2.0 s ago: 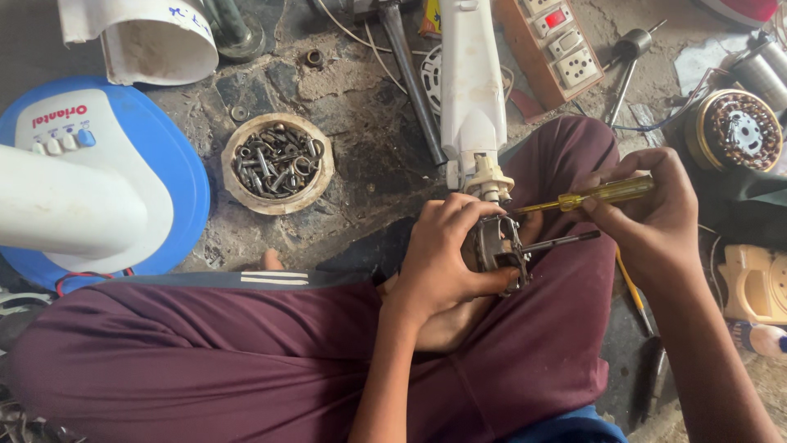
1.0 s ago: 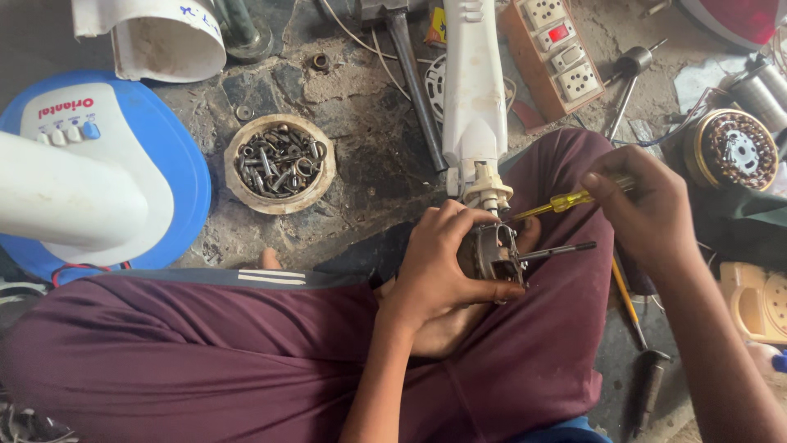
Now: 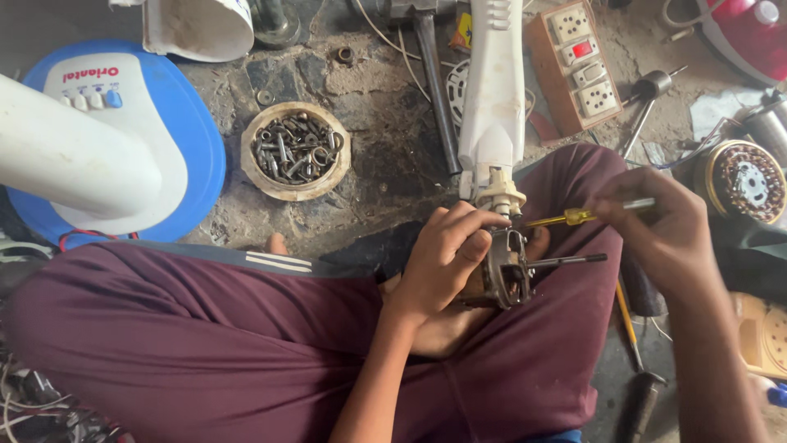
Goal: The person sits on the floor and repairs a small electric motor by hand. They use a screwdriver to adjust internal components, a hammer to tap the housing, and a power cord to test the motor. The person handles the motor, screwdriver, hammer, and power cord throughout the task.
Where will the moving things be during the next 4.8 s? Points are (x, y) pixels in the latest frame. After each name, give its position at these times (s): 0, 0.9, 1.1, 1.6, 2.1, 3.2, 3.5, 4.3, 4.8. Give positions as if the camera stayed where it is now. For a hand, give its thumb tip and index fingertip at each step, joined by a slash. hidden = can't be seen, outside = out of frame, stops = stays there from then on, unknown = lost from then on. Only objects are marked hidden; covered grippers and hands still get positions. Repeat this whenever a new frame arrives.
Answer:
yellow screwdriver: (580, 217) (574, 213) (567, 210) (560, 215) (559, 211) (562, 208) (565, 207) (567, 209) (554, 208)
small metal fan motor with white plastic neck: (502, 268) (507, 272) (504, 267) (505, 265) (501, 266) (507, 264) (502, 264) (498, 257) (492, 254)
left hand: (488, 242)/(504, 224) (493, 237)/(504, 222) (489, 234)/(502, 222) (488, 229)/(501, 219) (484, 230)/(498, 223) (487, 230)/(502, 222) (486, 229)/(502, 222) (470, 214)/(489, 218) (454, 201)/(482, 219)
right hand: (592, 219)/(600, 196) (584, 214)/(591, 190) (576, 216)/(584, 181) (572, 224)/(570, 196) (564, 219)/(568, 176) (569, 203)/(574, 177) (571, 208)/(586, 174) (575, 219)/(582, 184) (573, 214)/(569, 199)

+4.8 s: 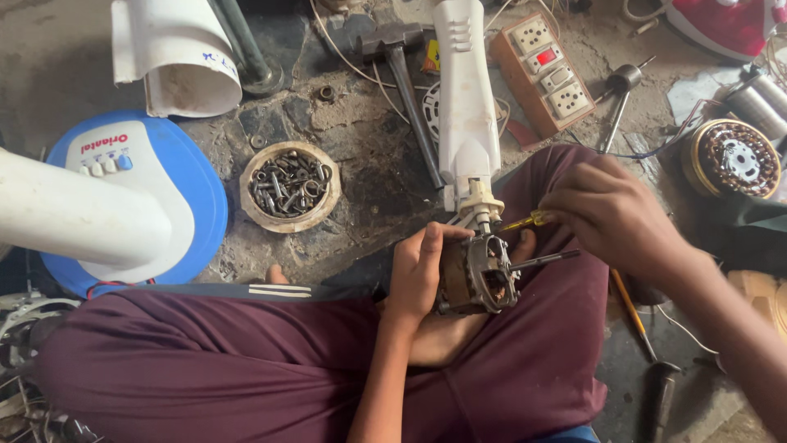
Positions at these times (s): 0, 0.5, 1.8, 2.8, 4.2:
left hand: (432, 227)/(468, 238) (432, 224)/(467, 240) (506, 307)/(473, 226) (496, 300)/(460, 226) (494, 300)/(470, 231)
right hand: (558, 222)/(551, 208) (552, 236)/(541, 216) (552, 240)/(531, 217) (560, 232)/(536, 214) (548, 223)/(539, 205)

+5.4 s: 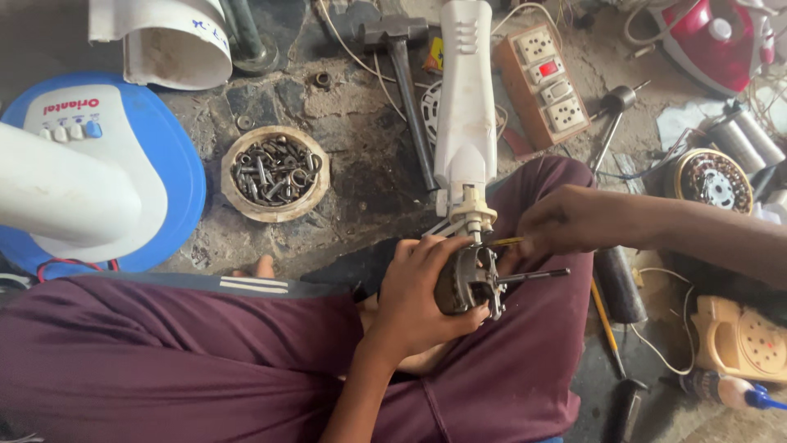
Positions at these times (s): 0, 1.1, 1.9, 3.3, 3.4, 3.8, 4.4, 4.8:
yellow screwdriver: (510, 241) (546, 249) (520, 244) (539, 242) (538, 242) (543, 241) (544, 245) (536, 246)
left hand: (483, 315)/(471, 240) (488, 319)/(474, 243) (494, 313)/(470, 237) (494, 317)/(478, 240) stops
right hand: (524, 245)/(527, 247) (534, 252)/(540, 231) (539, 246)/(531, 241) (568, 254)/(540, 230) (566, 254)/(539, 232) (559, 245)/(546, 229) (557, 251)/(543, 232) (562, 255)/(543, 234)

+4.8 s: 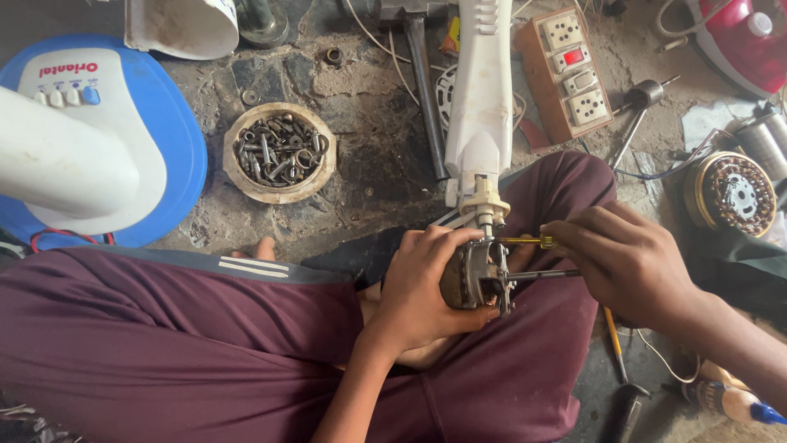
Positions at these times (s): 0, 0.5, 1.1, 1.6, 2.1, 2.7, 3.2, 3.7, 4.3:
yellow screwdriver: (541, 241) (530, 240) (524, 246) (515, 244) (520, 250) (525, 246) (531, 242) stops
left hand: (494, 317)/(477, 229) (492, 317)/(472, 226) (492, 320)/(473, 236) (483, 319)/(474, 239) (484, 325)/(479, 248) (486, 328)/(480, 249) (486, 319)/(468, 233) stops
right hand: (567, 253)/(549, 229) (562, 250)/(551, 229) (543, 246)/(545, 231) (543, 248)/(534, 230) (545, 262)/(543, 241) (526, 245)/(535, 243) (497, 282)/(487, 261) (558, 260)/(532, 224) (563, 255)/(532, 229)

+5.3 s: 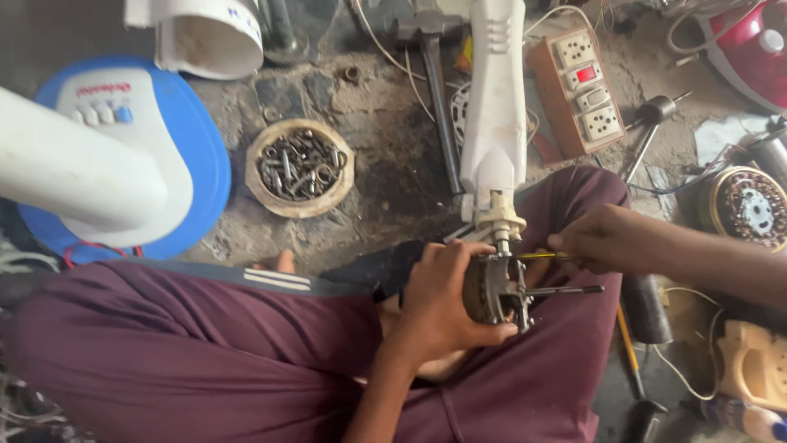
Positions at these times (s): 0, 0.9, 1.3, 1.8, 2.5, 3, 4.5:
right hand: (558, 252)/(555, 246) (572, 263)/(563, 246) (562, 259)/(563, 235) (562, 264)/(558, 246) (559, 251)/(560, 237) (574, 256)/(569, 235) (548, 242)/(568, 268)

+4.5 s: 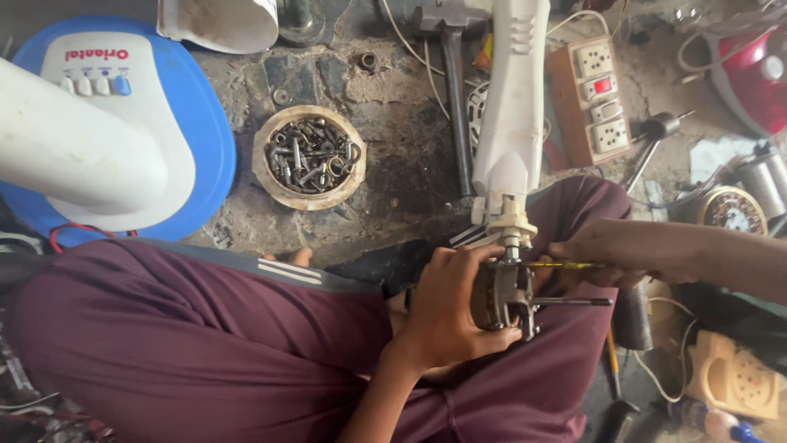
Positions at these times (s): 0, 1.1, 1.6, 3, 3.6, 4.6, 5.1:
yellow screwdriver: (568, 265) (568, 275) (558, 275) (557, 268) (568, 267) (539, 270) (562, 271)
left hand: (518, 335)/(499, 250) (517, 327)/(505, 257) (521, 327)/(511, 263) (520, 328)/(502, 268) (515, 329)/(496, 269) (517, 341)/(485, 264) (516, 335)/(485, 261)
right hand: (557, 253)/(574, 281) (556, 287)/(558, 261) (570, 288)/(556, 263) (556, 274)/(564, 256) (568, 277)/(569, 253) (543, 271)/(553, 289) (575, 284)/(568, 261)

